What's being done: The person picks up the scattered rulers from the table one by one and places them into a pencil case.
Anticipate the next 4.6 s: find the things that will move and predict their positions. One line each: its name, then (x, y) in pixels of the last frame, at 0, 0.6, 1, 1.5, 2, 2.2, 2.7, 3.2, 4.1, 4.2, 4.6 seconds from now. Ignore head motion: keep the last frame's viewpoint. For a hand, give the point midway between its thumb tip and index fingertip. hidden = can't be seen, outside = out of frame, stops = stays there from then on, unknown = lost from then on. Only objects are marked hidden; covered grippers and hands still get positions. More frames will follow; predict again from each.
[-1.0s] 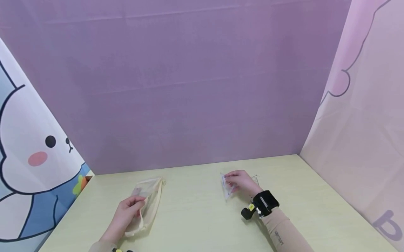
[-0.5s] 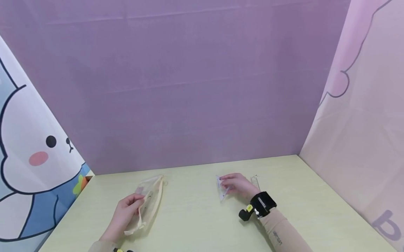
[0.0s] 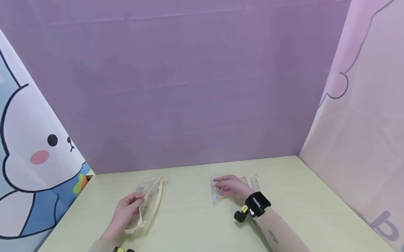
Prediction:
clear triangle ruler: (216, 190) (197, 190) (189, 187) (178, 185) (167, 189) (164, 190) (158, 193) (153, 196) hidden hidden hidden
right hand: (214, 184) (198, 184) (189, 181) (180, 179) (169, 185) (165, 188) (159, 191) (154, 194) stops

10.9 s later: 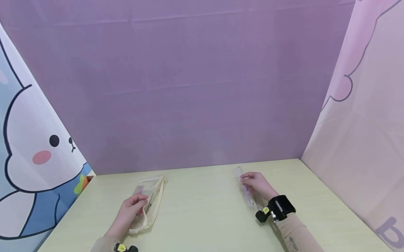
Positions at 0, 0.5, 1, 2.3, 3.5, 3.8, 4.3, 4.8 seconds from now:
narrow clear straight ruler: (246, 188) (244, 187) (243, 186) (224, 189) (208, 191) (204, 192) (197, 194) (188, 196)
right hand: (240, 179) (241, 181) (241, 183) (222, 182) (206, 184) (202, 185) (195, 186) (186, 189)

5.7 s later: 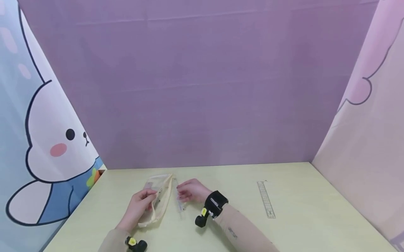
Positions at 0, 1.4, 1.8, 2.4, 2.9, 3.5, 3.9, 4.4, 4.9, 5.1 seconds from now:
narrow clear straight ruler: (179, 198) (161, 199) hidden hidden hidden hidden hidden hidden hidden hidden
right hand: (175, 190) (161, 194) (159, 196) (179, 186) (222, 179) (264, 174) (265, 183) (263, 193) (260, 196) (259, 196)

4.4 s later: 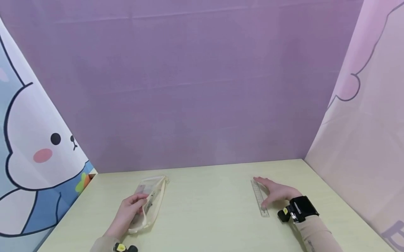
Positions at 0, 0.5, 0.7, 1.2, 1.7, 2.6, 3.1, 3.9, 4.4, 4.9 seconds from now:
wide clear straight ruler: (260, 198) (260, 198) (259, 197) (259, 197) (258, 197) (258, 194) (259, 194) (257, 193) (254, 192) (251, 194)
right hand: (257, 192) (254, 195) (253, 194) (252, 194) (249, 188) (251, 186) (251, 188) (252, 185) (251, 184) (248, 184)

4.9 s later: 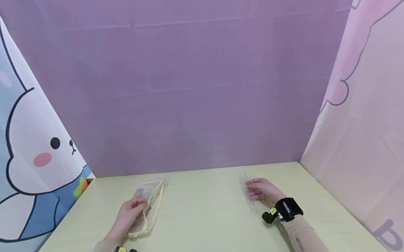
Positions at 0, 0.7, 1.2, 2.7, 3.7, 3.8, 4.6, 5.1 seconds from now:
wide clear straight ruler: (248, 193) (247, 193) (246, 193) (233, 195) (223, 195) (222, 195) (218, 195) (212, 197)
right hand: (246, 186) (244, 186) (242, 187) (230, 188) (221, 188) (220, 188) (216, 188) (210, 189)

